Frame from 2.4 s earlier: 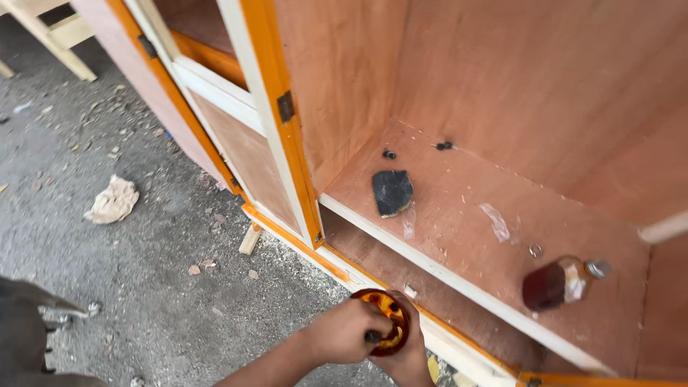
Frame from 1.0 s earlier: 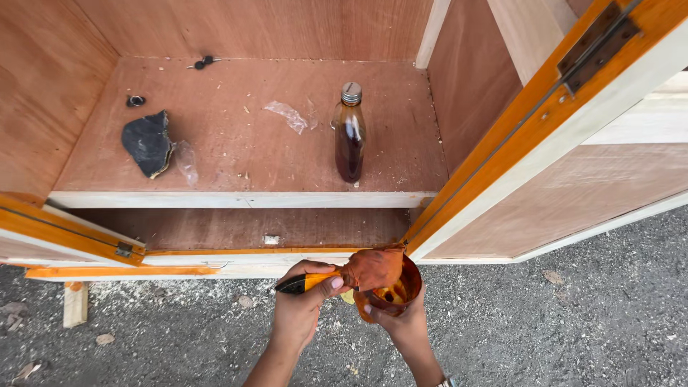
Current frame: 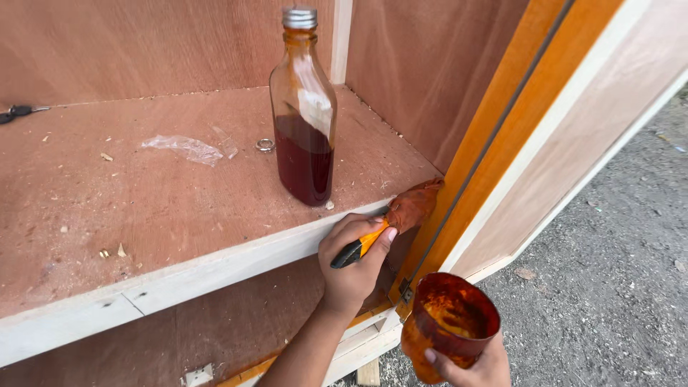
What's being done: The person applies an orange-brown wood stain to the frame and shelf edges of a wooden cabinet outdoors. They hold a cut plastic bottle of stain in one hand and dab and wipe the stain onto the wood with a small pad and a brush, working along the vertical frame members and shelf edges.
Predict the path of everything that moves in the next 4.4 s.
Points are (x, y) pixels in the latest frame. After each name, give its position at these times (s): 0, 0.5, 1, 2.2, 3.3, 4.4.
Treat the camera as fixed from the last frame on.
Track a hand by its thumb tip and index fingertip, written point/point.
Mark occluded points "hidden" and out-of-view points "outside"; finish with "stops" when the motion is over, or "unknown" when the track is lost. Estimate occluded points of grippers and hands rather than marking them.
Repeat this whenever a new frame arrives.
orange and black brush with cloth-wrapped head: (391, 221) (394, 240) (405, 230) outside outside (197, 296)
stained cut plastic bottle cup: (449, 327) (476, 340) (454, 328) (280, 290) (197, 316) (312, 274)
left hand: (391, 232)/(377, 228) (392, 249)/(382, 247) (403, 239)/(396, 238) outside outside (231, 314)/(228, 308)
right hand: (429, 350)/(464, 299) (452, 363)/(494, 316) (431, 352)/(476, 300) (276, 328)/(289, 259) (186, 364)/(206, 277) (305, 315)/(313, 253)

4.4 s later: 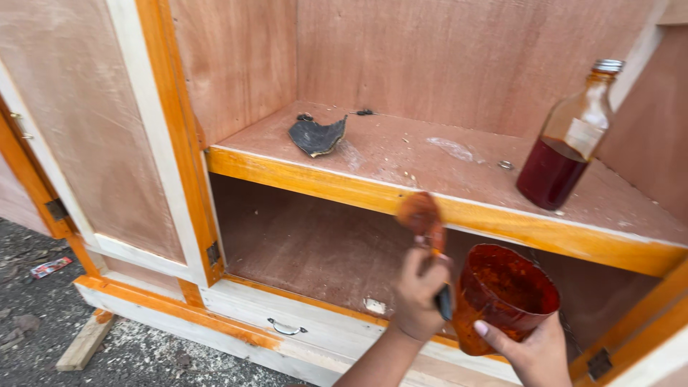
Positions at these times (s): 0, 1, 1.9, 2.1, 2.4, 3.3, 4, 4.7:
orange and black brush with cloth-wrapped head: (430, 243) (231, 185) (354, 242) (353, 251) (398, 227) (537, 240) (582, 255) (498, 246)
stained cut plastic bottle cup: (503, 299) (476, 298) (486, 309) (484, 310) (491, 318) (580, 364) outside (631, 378)
left hand: (444, 270)/(447, 262) (232, 183)/(220, 186) (318, 261)/(338, 259) (336, 288)/(344, 271) (364, 250)/(368, 224) (512, 259)/(519, 240) (558, 274)/(569, 253) (460, 256)/(484, 241)
right hand: (482, 329)/(510, 283) (455, 321)/(495, 284) (465, 329)/(503, 294) (466, 332)/(504, 296) (472, 337)/(511, 303) (556, 381)/(605, 352) outside outside/(650, 365)

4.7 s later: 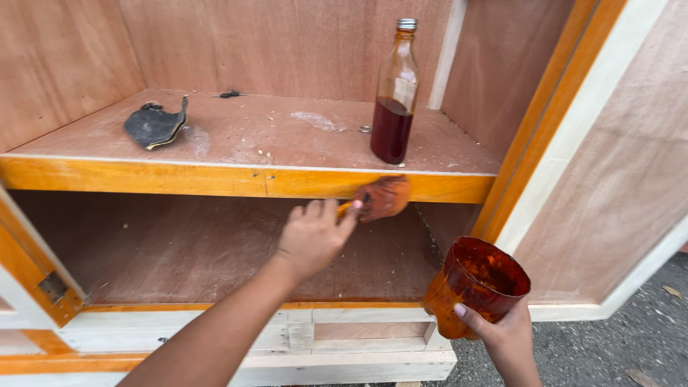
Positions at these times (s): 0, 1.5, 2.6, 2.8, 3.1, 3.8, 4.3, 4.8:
orange and black brush with cloth-wrapped head: (365, 204) (260, 195) (419, 190) (326, 191) (196, 191) (262, 183) (141, 195) (175, 208)
stained cut plastic bottle cup: (476, 287) (438, 286) (465, 291) (425, 276) (375, 265) (347, 267) (330, 268) (349, 253)
left hand: (335, 221)/(354, 203) (240, 216)/(258, 196) (406, 206)/(407, 195) (306, 213)/(320, 195) (172, 222)/(189, 197) (246, 213)/(253, 189) (121, 232)/(132, 202) (202, 220)/(196, 215)
right hand: (457, 306)/(488, 273) (421, 305)/(456, 271) (447, 309)/(482, 275) (409, 297)/(442, 259) (357, 290)/(389, 247) (330, 292)/(363, 247) (315, 295)/(348, 249) (336, 278)/(363, 230)

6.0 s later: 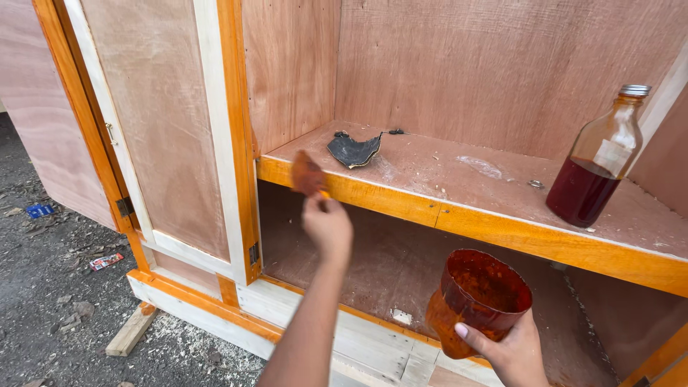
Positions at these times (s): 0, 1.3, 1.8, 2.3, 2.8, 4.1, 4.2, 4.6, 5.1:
orange and black brush with cloth-wrapped head: (315, 189) (265, 157) (266, 168) (312, 181) (283, 155) (270, 119) (278, 120) (288, 147) (373, 151)
stained cut plastic bottle cup: (477, 302) (447, 292) (437, 288) (442, 286) (432, 277) (431, 260) (438, 260) (458, 267) (480, 280)
left hand: (329, 199)/(323, 193) (274, 172)/(251, 154) (266, 174)/(259, 169) (313, 194)/(317, 184) (282, 149)/(278, 153) (287, 87)/(282, 84) (293, 74)/(285, 85) (298, 97)/(294, 122) (413, 125)/(400, 135)
right hand: (460, 324)/(497, 287) (430, 309)/(466, 279) (419, 305)/(455, 275) (425, 304)/(460, 271) (412, 296)/(449, 264) (412, 280)/(449, 246) (418, 281)/(456, 246) (435, 286)/(480, 256) (453, 300)/(503, 272)

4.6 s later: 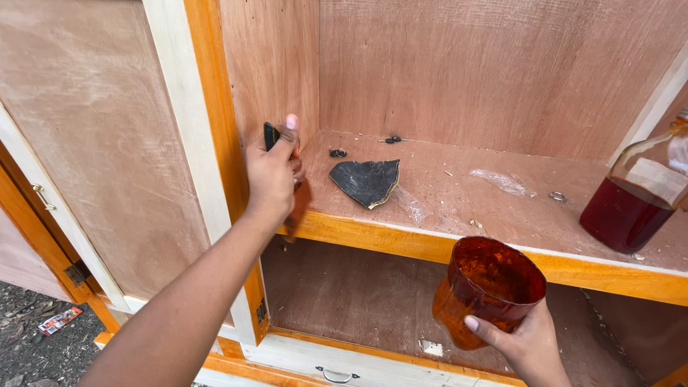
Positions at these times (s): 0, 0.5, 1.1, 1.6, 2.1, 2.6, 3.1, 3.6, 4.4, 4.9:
orange and black brush with cloth-wrapped head: (288, 185) (400, 188) (352, 191) (412, 203) (476, 221) (412, 224) (535, 231) (610, 239) (503, 231) (617, 243)
stained cut plastic bottle cup: (488, 291) (514, 304) (548, 324) (536, 328) (560, 335) (552, 328) (649, 385) outside (632, 384) outside
left hand: (295, 124)/(291, 152) (449, 158)/(430, 167) (373, 141)/(350, 175) (450, 172)/(421, 192) (512, 192)/(482, 223) (437, 203)/(419, 232) (576, 208)/(536, 232) (667, 208)/(616, 235) (529, 205)/(517, 228) outside/(647, 243)
right hand: (469, 318)/(506, 274) (492, 332)/(534, 290) (518, 352)/(567, 314) (511, 354)/(559, 314) (529, 361)/(573, 320) (524, 353)/(572, 313) outside/(663, 370) outside outside/(661, 375) outside

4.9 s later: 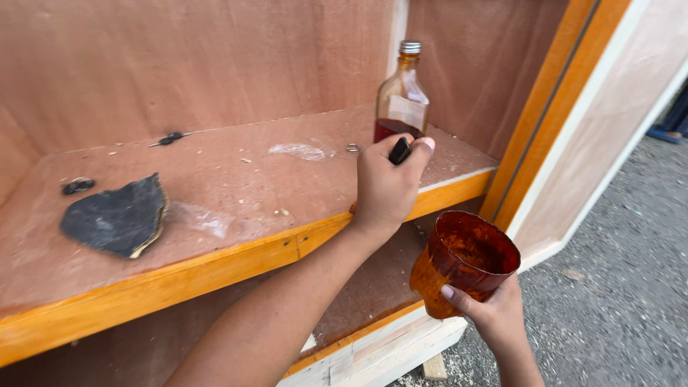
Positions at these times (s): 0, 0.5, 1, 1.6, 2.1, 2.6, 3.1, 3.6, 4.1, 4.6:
orange and black brush with cloth-wrapped head: (387, 181) (459, 159) (486, 138) (461, 157) (417, 176) (364, 163) (403, 163) (415, 176) (471, 164) (465, 111)
stained cut plastic bottle cup: (464, 263) (506, 282) (522, 288) (505, 279) (483, 270) (473, 258) (490, 263) (475, 267) (516, 266) (530, 276)
left hand: (426, 138)/(405, 173) (502, 117)/(484, 150) (502, 91)/(494, 118) (472, 107)/(466, 129) (429, 118)/(417, 146) (374, 99)/(362, 129) (419, 111)/(412, 128) (428, 131)/(417, 159) (546, 142)/(526, 117) (464, 66)/(452, 85)
right hand: (443, 290)/(477, 245) (486, 302)/(521, 265) (505, 305)/(538, 275) (487, 298)/(519, 263) (464, 293)/(498, 255) (456, 281)/(483, 238) (472, 286)/(502, 244) (457, 291)/(488, 249) (497, 289)/(529, 248) (512, 296)/(543, 259)

